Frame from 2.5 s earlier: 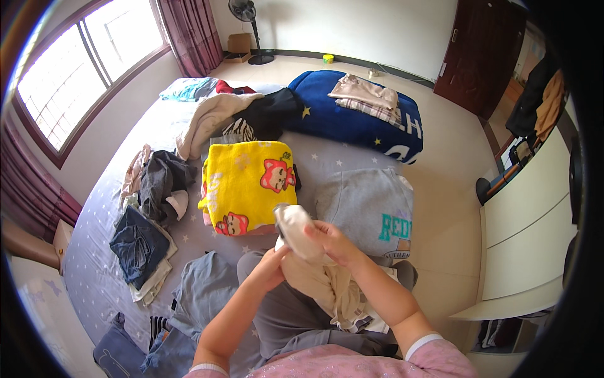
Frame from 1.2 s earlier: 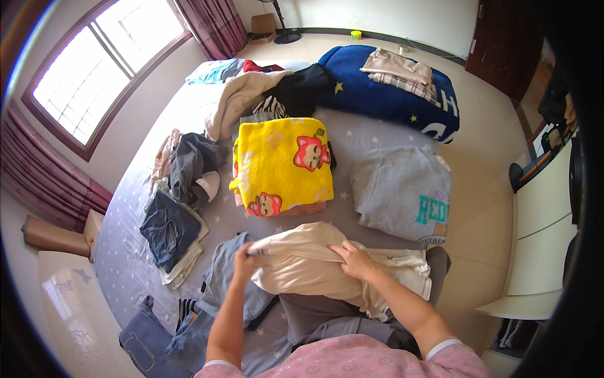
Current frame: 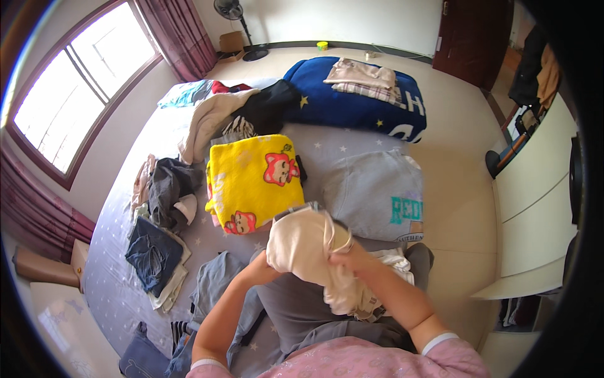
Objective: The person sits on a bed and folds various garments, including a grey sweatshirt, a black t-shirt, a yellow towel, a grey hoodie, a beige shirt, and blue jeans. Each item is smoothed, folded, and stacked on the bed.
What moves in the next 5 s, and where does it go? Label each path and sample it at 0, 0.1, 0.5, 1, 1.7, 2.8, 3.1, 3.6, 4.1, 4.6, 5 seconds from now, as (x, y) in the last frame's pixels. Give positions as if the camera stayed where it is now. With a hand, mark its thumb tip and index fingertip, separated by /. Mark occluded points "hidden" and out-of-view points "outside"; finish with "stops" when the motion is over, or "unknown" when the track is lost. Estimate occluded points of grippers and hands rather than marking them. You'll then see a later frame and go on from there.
cream shirt: (319, 260) (329, 235) (330, 231) (341, 193) (391, 164) (404, 186) (379, 190) (388, 182) (383, 196) (370, 121) (348, 143)
left hand: (290, 268)/(290, 243) (287, 260)/(297, 243) (290, 221)/(293, 191) (269, 139)/(255, 114) (332, 66)/(351, 29) (372, 168)/(372, 147) (361, 215)/(360, 216) (384, 192)/(379, 188) (370, 207)/(365, 200) (347, 121)/(339, 114) (338, 192)/(313, 186)
right hand: (327, 252)/(319, 234) (354, 217)/(336, 200) (396, 204)/(369, 185) (414, 150)/(406, 127) (451, 82)/(455, 86) (435, 176)/(442, 166) (419, 226)/(420, 229) (431, 206)/(419, 200) (414, 218)/(410, 211) (405, 131)/(404, 123) (407, 183)/(418, 172)

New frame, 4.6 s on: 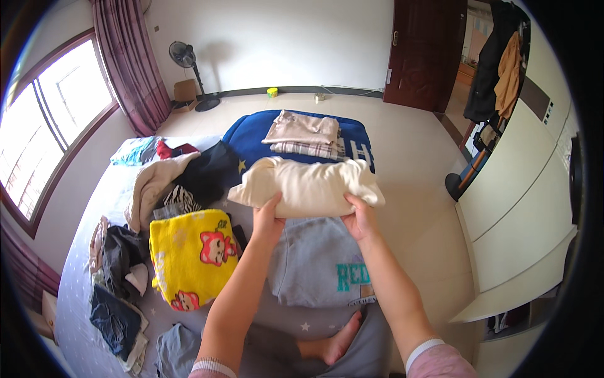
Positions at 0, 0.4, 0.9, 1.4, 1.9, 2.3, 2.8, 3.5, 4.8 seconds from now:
cream shirt: (308, 187) (290, 208) (290, 208) (290, 208) (284, 210) (291, 225) stops
grey sweatshirt with teal letters: (319, 265) (317, 259) (320, 266) (307, 288) (311, 287) stops
dark blue jeans: (115, 321) (115, 321) (115, 321) (115, 321) (115, 321) (115, 321) (115, 321) (115, 321) (41, 230)
left hand: (279, 195)/(272, 186) (283, 261)/(258, 254) (283, 282)/(274, 286) (310, 305)/(304, 286) (313, 310)/(308, 292) (314, 311)/(309, 293) (317, 306)/(311, 289) (141, 328)/(127, 319) unknown
right hand: (346, 196)/(345, 186) (357, 241)/(369, 227) (357, 267)/(362, 264) (320, 239)/(318, 224) (303, 234)/(298, 228) (305, 225)/(310, 209) (269, 319)/(259, 311) (234, 353)/(224, 339) (203, 322)/(204, 294)

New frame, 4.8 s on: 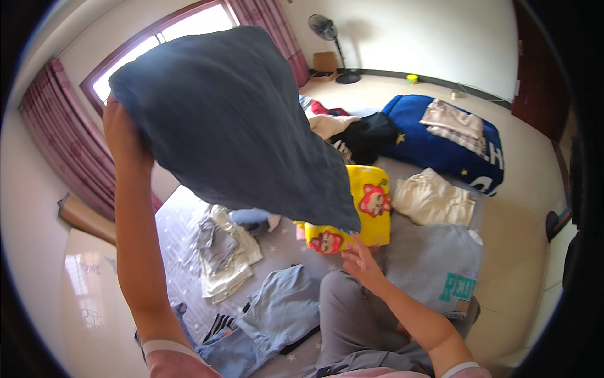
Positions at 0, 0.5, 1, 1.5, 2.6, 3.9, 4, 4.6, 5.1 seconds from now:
dark blue jeans: (236, 128) (382, 267) (377, 261) (403, 275) (442, 310) (374, 294) (375, 294) (362, 294) (368, 290)
left hand: (131, 93)/(138, 82) (358, 317)/(367, 311) (347, 310)/(338, 309) (405, 340)/(413, 334) (375, 268)/(389, 258) (276, 301)/(265, 294) (271, 310)/(261, 304) (257, 304)/(253, 304) (230, 288)/(227, 287)
right hand: (351, 261)/(358, 237) (440, 272)/(437, 268) (376, 310)/(384, 280) (454, 333)/(463, 306) unknown

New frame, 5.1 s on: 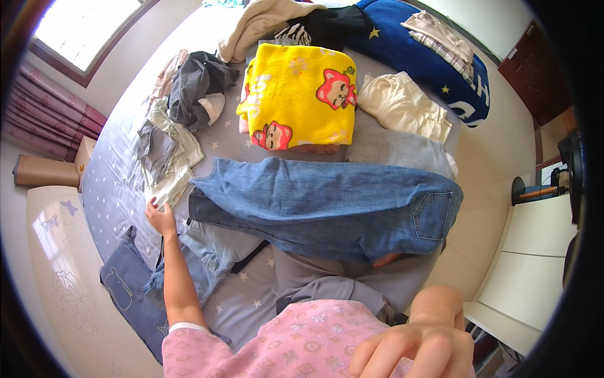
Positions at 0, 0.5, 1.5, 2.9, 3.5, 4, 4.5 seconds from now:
dark blue jeans: (326, 208) (324, 204) (321, 200) (321, 203) (331, 203) (338, 204) (361, 205)
left hand: (170, 199)/(167, 199) (219, 187)/(222, 197) (196, 171)/(191, 180) (180, 178)/(178, 182) (210, 205)/(217, 205) (232, 211)/(221, 187) (301, 249)/(305, 208)

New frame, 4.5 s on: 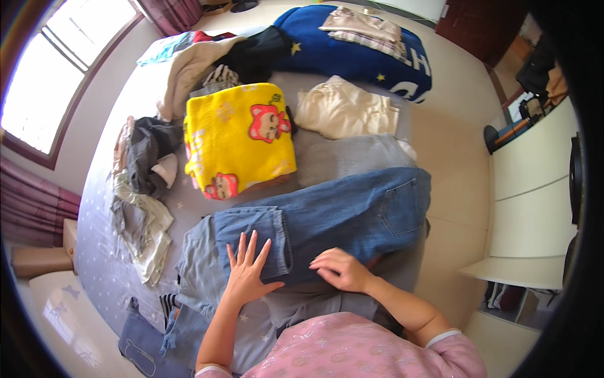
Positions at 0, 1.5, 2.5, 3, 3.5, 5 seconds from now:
dark blue jeans: (323, 225) (345, 224) (278, 240) (285, 239) (167, 333) (188, 342)
pale fruit-print pants: (144, 236) (144, 236) (144, 236) (144, 236) (144, 236) (110, 215)
left hand: (281, 281)/(271, 244) (282, 274)/(283, 247) (234, 249)/(226, 238) (241, 257)/(234, 241) (173, 365)/(163, 357) (73, 225)/(75, 219)
right hand: (324, 271)/(319, 266) (450, 211)/(441, 204) (302, 278)/(300, 257) (340, 249)/(339, 240) (203, 322)/(196, 305) (269, 280)/(260, 279)

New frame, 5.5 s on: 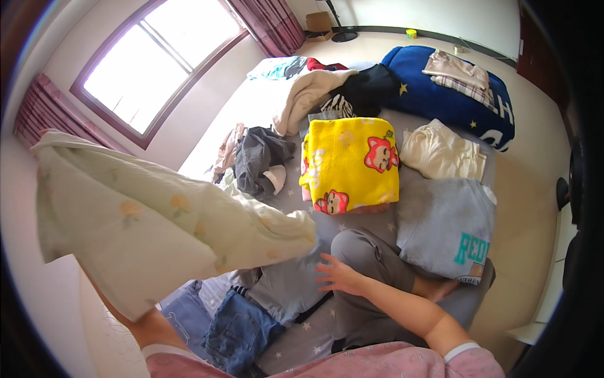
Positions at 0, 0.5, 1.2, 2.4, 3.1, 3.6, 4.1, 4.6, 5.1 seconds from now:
pale fruit-print pants: (165, 227) (242, 261) (375, 257) (433, 296) hidden (560, 103) (509, 71) (465, 100) (487, 88)
small grey garment: (245, 278) (257, 273) (274, 264) stops
left hand: (52, 152)/(58, 136) (112, 200)/(106, 191) (389, 255)/(397, 245) (397, 292)/(406, 282) (540, 83)/(533, 53) (485, 149)/(494, 128) (260, 46)/(265, 48) (263, 90)/(259, 85) (242, 123)/(236, 116)
right hand: (323, 265)/(319, 259) (408, 201)/(399, 200) (424, 271)/(427, 240) (476, 341)/(476, 352) unknown

